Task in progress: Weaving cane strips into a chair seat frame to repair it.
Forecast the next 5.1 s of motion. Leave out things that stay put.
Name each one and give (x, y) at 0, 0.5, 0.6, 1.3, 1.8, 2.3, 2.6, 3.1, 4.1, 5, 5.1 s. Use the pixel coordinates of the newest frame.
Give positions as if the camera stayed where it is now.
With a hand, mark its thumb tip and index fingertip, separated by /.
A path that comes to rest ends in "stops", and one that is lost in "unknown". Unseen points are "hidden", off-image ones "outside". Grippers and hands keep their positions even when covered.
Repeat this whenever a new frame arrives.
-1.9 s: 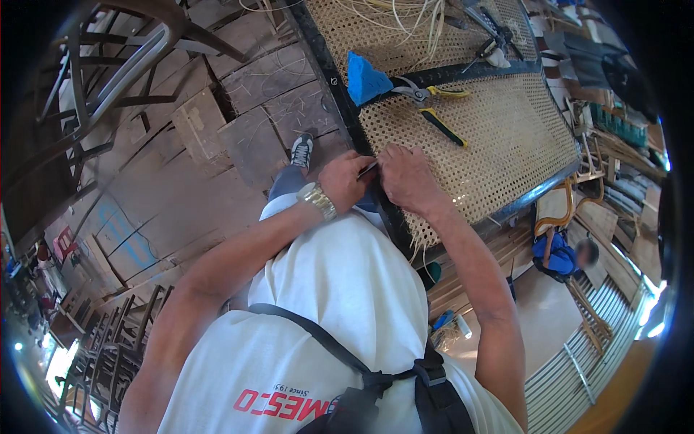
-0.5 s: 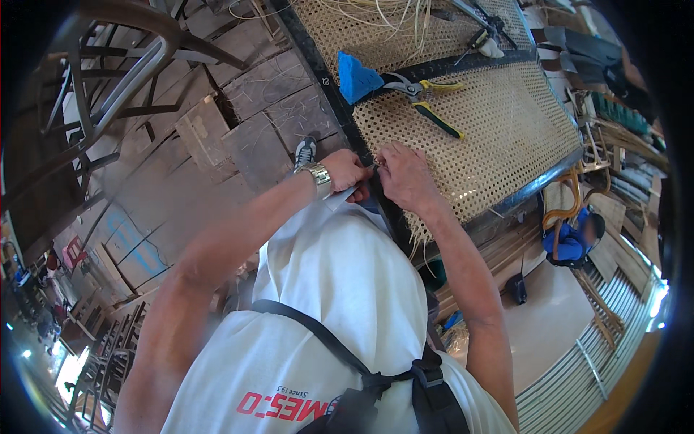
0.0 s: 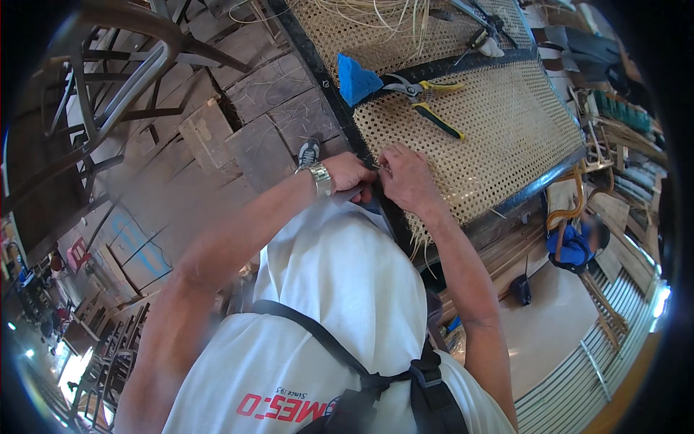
steel knife: (347, 194) (345, 201) (343, 202) hidden hidden (357, 151) (297, 149) (288, 152) (312, 160) (301, 183) (300, 185)
left hand: (376, 175)/(368, 188) (376, 167)/(371, 181) (377, 168)/(368, 183) (363, 161)/(355, 168) (379, 161)/(370, 162) (369, 160)/(363, 164) (313, 152)/(309, 163) (302, 156)/(298, 171) (327, 160)/(324, 168) (315, 184)/(316, 194) (314, 186)/(316, 194)
right hand: (384, 171)/(384, 162) (385, 169)/(383, 163) (384, 169)/(382, 163) (382, 169)/(384, 164) (386, 168)/(388, 164) (390, 168)/(392, 163) (391, 169)/(392, 163) (395, 170)/(393, 162) (389, 168)/(390, 164) (388, 158)/(392, 159) (388, 158)/(392, 158)

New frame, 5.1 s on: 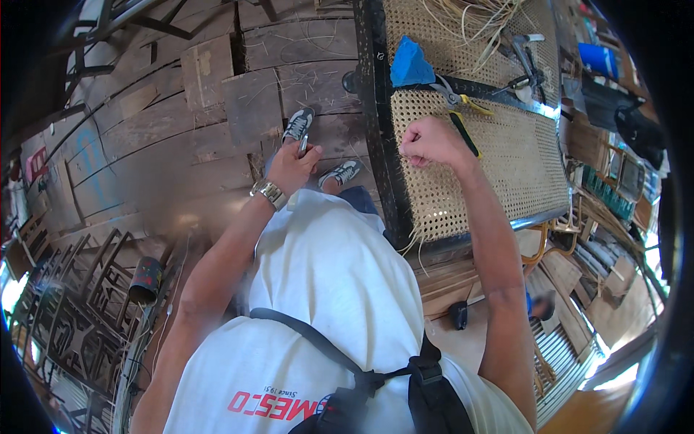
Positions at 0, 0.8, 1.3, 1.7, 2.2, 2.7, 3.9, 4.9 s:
steel knife: (304, 144) (328, 142) (378, 128) (422, 156) (409, 162) (406, 162) (452, 168) (409, 155)
left hand: (319, 150)/(316, 160) (342, 148)/(335, 154) (394, 142)/(385, 143) (421, 125)/(422, 119) (393, 150)/(416, 125) (390, 151)/(413, 125) (390, 152)/(411, 129) (391, 160)/(370, 156)
right hand: (404, 149)/(407, 150) (400, 150)/(406, 148) (407, 149)/(409, 142) (429, 164)/(425, 160) (417, 171)/(422, 169) (417, 170)/(420, 169) (454, 174)/(460, 174) (416, 161)/(414, 157)

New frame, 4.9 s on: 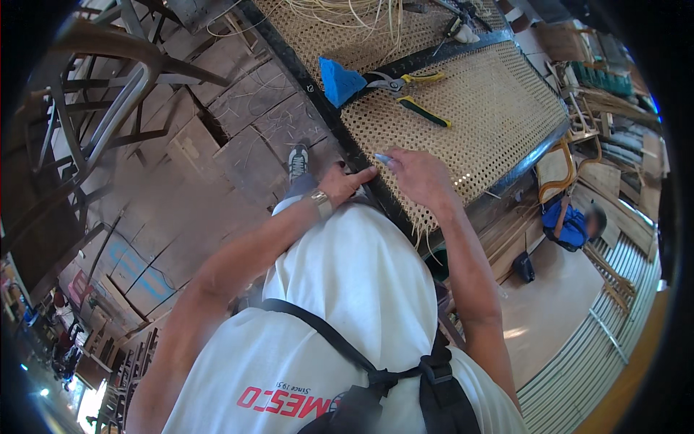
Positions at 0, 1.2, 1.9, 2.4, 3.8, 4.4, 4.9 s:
steel knife: (385, 159) (420, 157) (473, 152) (474, 154) (477, 182) (473, 173) (451, 138)
left hand: (373, 171)/(357, 174) (424, 179)/(422, 174) (485, 165)/(480, 162) (486, 171)/(477, 166) (466, 184)/(471, 179) (460, 177)/(452, 174) (451, 163)/(445, 157)
right hand: (392, 163)/(391, 158) (483, 199)/(490, 195) (485, 188)/(488, 188) (484, 185)/(487, 183) (489, 192)/(493, 188) (471, 209)/(475, 201) (464, 227)/(464, 219)

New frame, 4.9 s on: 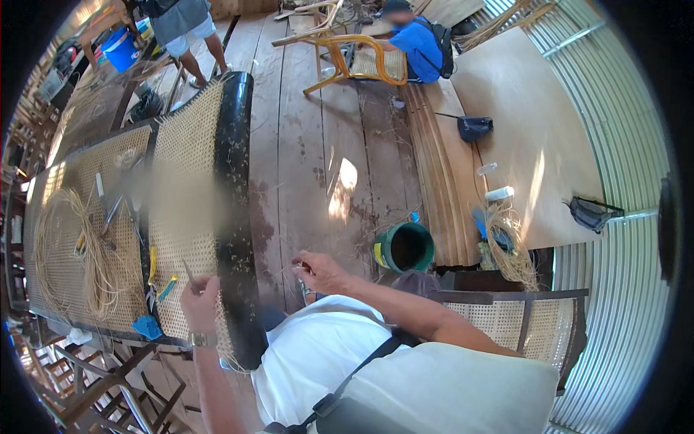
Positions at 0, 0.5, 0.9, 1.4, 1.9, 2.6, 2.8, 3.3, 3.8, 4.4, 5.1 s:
steel knife: (190, 275) (200, 272) (209, 269) (221, 266) (195, 279) (207, 285) (204, 285) (189, 282) (197, 280) (193, 280) (198, 278)
black and yellow screwdriver: (130, 214) (130, 214) (130, 214) (132, 206) (132, 213) (176, 241) (178, 246) (221, 294) (142, 224) (180, 245) (211, 277)
thin cane strip: (299, 284) (300, 281) (291, 241) hidden hidden (229, 223) (235, 222) (224, 231) (208, 243) (244, 225) hidden
left hand: (212, 280)/(209, 280) (222, 277)/(219, 277) (235, 266)/(232, 269) (228, 278)/(226, 282) (220, 281)/(218, 279) (224, 280)/(219, 280) (226, 282)/(220, 280) (215, 280)/(214, 281) (224, 282)/(219, 283) (223, 281)/(219, 287) (224, 274)/(219, 285)
right hand: (297, 272)/(296, 262) (318, 252)/(320, 246) (244, 173)/(246, 165) (132, 217)/(147, 202) (131, 218)/(137, 214) (189, 246)/(189, 239) (191, 251)/(197, 246) (233, 284)/(220, 289) (157, 247)/(160, 239) (192, 258)/(196, 244) (213, 286)/(207, 275)

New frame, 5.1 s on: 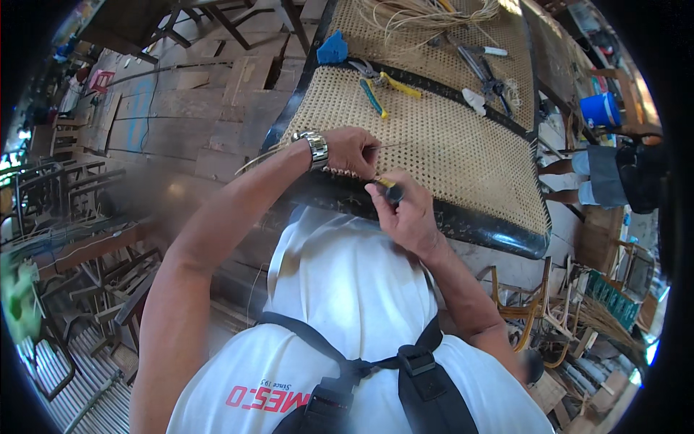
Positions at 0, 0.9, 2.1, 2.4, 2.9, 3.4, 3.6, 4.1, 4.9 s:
blue sponge: (332, 49) (332, 49) (332, 49) (332, 49) (326, 50) (337, 32) (355, 45) (250, 188) (316, 340)
steel knife: (380, 146) (264, 225) (261, 110) (242, 102) (211, 169) (247, 228) (250, 209) (232, 293) (361, 353)
black and yellow screwdriver: (389, 191) (473, 71) (425, 75) stops
thin cane strip: hidden (427, 228) (333, 182) (266, 165) (257, 193) (278, 208) (294, 192) (292, 260) (385, 326)
left hand: (374, 180)/(364, 167) (287, 242)/(280, 244) (268, 132)/(280, 129) (262, 110)/(271, 111) (224, 164)/(231, 169) (263, 239)/(274, 231) (266, 222)/(275, 220) (245, 278)/(250, 279) (360, 347)/(363, 344)
right hand: (374, 180)/(389, 179) (451, 65)/(456, 72) (334, 139)/(334, 140) (267, 115)/(273, 118) (318, 51)/(317, 32) (337, 12)/(337, 25) (369, 27)/(360, 34) (245, 153)/(245, 175) (323, 342)/(311, 332)

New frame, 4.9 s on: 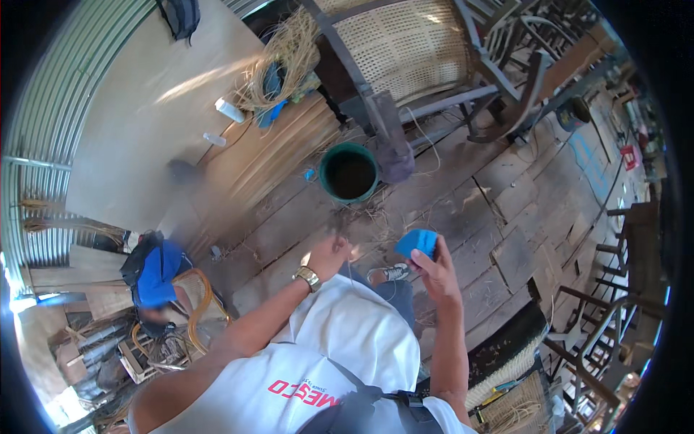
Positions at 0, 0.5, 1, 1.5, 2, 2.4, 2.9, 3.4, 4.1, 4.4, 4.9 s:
blue sponge: (418, 244) (353, 225) (363, 188) (360, 189) (358, 189) (352, 167) (411, 198) (515, 428) (542, 334) (542, 336) (525, 337)
steel knife: (337, 239) hidden hidden hidden hidden hidden hidden (325, 195) hidden hidden hidden
thin cane strip: (356, 289) (308, 297) (275, 269) hidden hidden hidden hidden hidden hidden (468, 278) (481, 333)
left hand: (348, 246)/(346, 248) (297, 252)/(295, 252) (278, 245)/(276, 246) (277, 241)/(274, 237) (289, 242)/(286, 245) (291, 228)/(290, 229) (270, 210)/(267, 211) (324, 211)/(321, 210) (400, 232)/(398, 229) (487, 269)/(486, 266) (545, 304)/(545, 305)
right hand: (416, 255)/(422, 240) (347, 214)/(359, 214) (357, 189)/(372, 180) (362, 205)/(365, 200) (357, 190)/(361, 185) (346, 161)/(356, 161) (411, 208)/(419, 194) (514, 426)/(519, 428) (539, 340)/(550, 351) (538, 341)/(547, 348) (521, 336)/(525, 338)

